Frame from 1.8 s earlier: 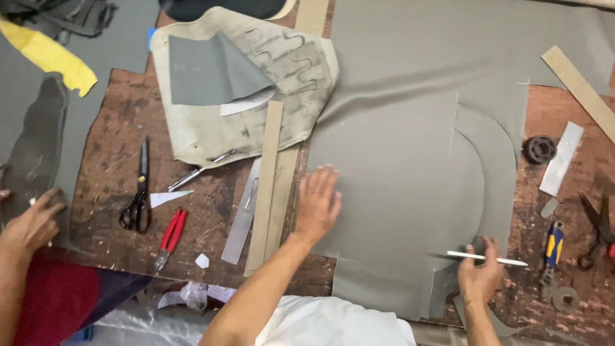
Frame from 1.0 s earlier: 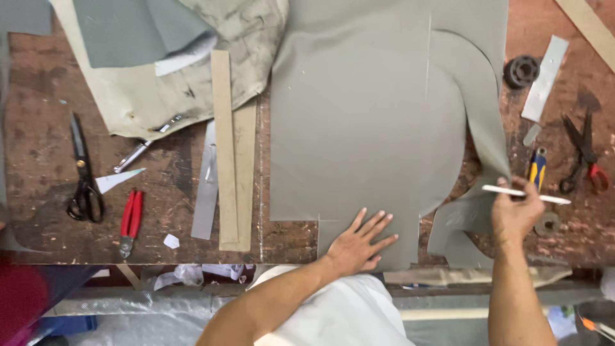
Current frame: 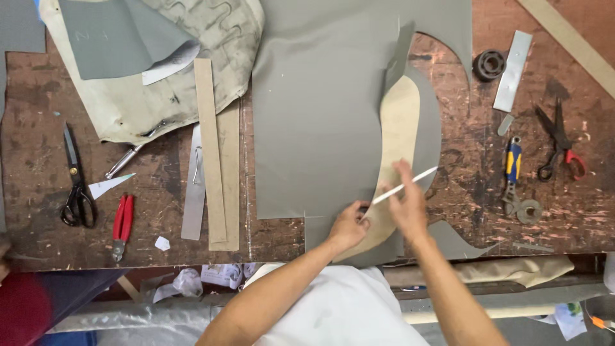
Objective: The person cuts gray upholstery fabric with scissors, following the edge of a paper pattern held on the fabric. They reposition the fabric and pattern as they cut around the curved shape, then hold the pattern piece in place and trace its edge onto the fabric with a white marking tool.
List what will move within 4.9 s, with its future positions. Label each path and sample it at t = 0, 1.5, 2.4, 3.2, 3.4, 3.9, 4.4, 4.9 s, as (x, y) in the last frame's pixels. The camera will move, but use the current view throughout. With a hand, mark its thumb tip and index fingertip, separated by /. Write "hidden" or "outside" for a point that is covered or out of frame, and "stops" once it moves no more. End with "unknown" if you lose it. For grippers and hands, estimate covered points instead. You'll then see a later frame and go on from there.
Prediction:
curved pattern piece, beige with gray reverse: (398, 154) (403, 161) (401, 153) (409, 120) (408, 125) (402, 151) (409, 160) (408, 164)
gray upholstery fabric sheet: (332, 120) (332, 120) (332, 120) (335, 108) (318, 111) stops
white marking pencil: (405, 185) (453, 250) (403, 241) (408, 213) (428, 228) (418, 236) (414, 242) (414, 246)
left hand: (370, 218)/(369, 202) (396, 166)/(404, 132) (421, 77)/(425, 40) (416, 23)/outside (383, 147)/(393, 116) (391, 172)/(398, 126) (400, 165)/(413, 120) (400, 165)/(411, 127)
right hand: (385, 182)/(397, 159) (433, 235)/(442, 224) (387, 236)/(394, 223) (394, 213)/(399, 195) (410, 219)/(414, 215) (390, 227)/(408, 234) (381, 228)/(406, 237) (381, 234)/(404, 240)

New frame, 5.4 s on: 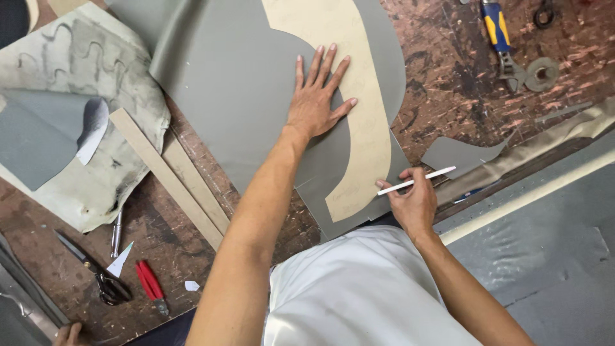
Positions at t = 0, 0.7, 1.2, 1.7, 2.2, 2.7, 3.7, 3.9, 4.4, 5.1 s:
white marking pencil: (416, 181) (416, 183) (417, 183) (418, 183) (419, 183) (554, 88) (512, 129) (416, 168) (386, 185) (378, 191)
flat metal disc weight: (541, 74) (541, 74) (541, 74) (541, 74) (541, 74) (546, 73) (498, 115) (402, 161) (373, 176) (365, 182)
left hand: (357, 101)/(349, 53) (360, 119)/(347, 57) (361, 122)/(348, 56) (363, 110)/(346, 50) stops
right hand: (377, 184)/(403, 179) (375, 192)/(403, 180) (376, 193)/(403, 181) (377, 193)/(403, 180) (377, 194)/(402, 180) (513, 89)/(552, 56) (472, 126)/(485, 110) (391, 174)/(398, 153) (365, 192)/(366, 172) (361, 198)/(359, 178)

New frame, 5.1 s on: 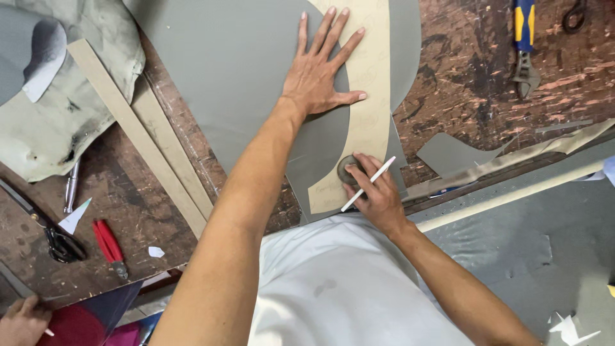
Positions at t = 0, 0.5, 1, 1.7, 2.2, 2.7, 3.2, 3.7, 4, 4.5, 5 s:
curved pattern piece, beige with gray reverse: (370, 82) (371, 24) stops
white marking pencil: (368, 185) (430, 110) (431, 72) (431, 15) (570, 14) outside outside outside stops
blue and yellow adjustable wrench: (525, 41) (525, 41) (525, 41) (525, 41) (536, 14) outside outside outside outside outside outside
left hand: (369, 97)/(363, 27) (378, 63)/(363, 0) (373, 45)/outside (350, 32)/outside (387, 63)/(368, 31) (390, 75)/(364, 43) (395, 77)/(367, 42) (395, 82)/(369, 44) (393, 81)/(366, 44) (392, 78)/(365, 41) (398, 76)/(369, 42)
right hand: (347, 188)/(349, 166) (394, 114)/(406, 87) unknown

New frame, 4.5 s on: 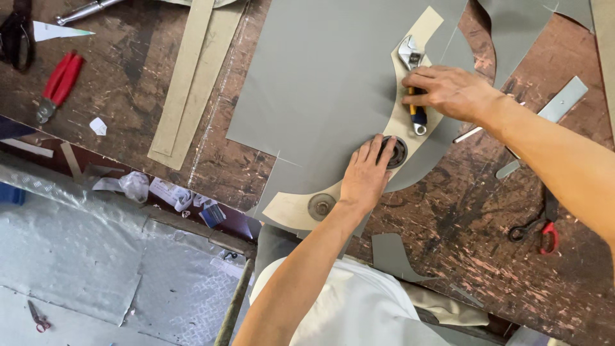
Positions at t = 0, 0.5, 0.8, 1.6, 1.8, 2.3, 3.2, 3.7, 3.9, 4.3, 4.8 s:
gray upholstery fabric sheet: (327, 82) (327, 82) (327, 82) (327, 82) (327, 82) (327, 82) (293, 115) (287, 117) stops
blue and yellow adjustable wrench: (414, 86) (415, 91) (418, 94) (411, 102) (411, 102) (411, 102) hidden hidden hidden hidden hidden
scissors with red and black handles: (548, 213) (548, 213) (548, 213) (555, 220) (549, 230) (485, 269) (215, 267) (209, 253) stops
left hand: (388, 174)/(393, 137) (392, 176)/(395, 140) (393, 176)/(396, 141) (391, 179)/(401, 144) (388, 179)/(401, 142) (274, 167)/(285, 158) (222, 219)/(229, 212) (228, 199)/(246, 212) (230, 199)/(246, 213) (229, 197)/(245, 213) (235, 198)/(245, 213)
right hand: (427, 98)/(399, 101) (408, 108)/(408, 89) (415, 105)/(417, 87) (523, 233)/(558, 230) (518, 248)/(546, 240) (456, 285)/(484, 268) (180, 298)/(193, 280) (168, 274)/(188, 261) (167, 270)/(187, 261) (166, 267)/(184, 263) (166, 265)/(182, 262)

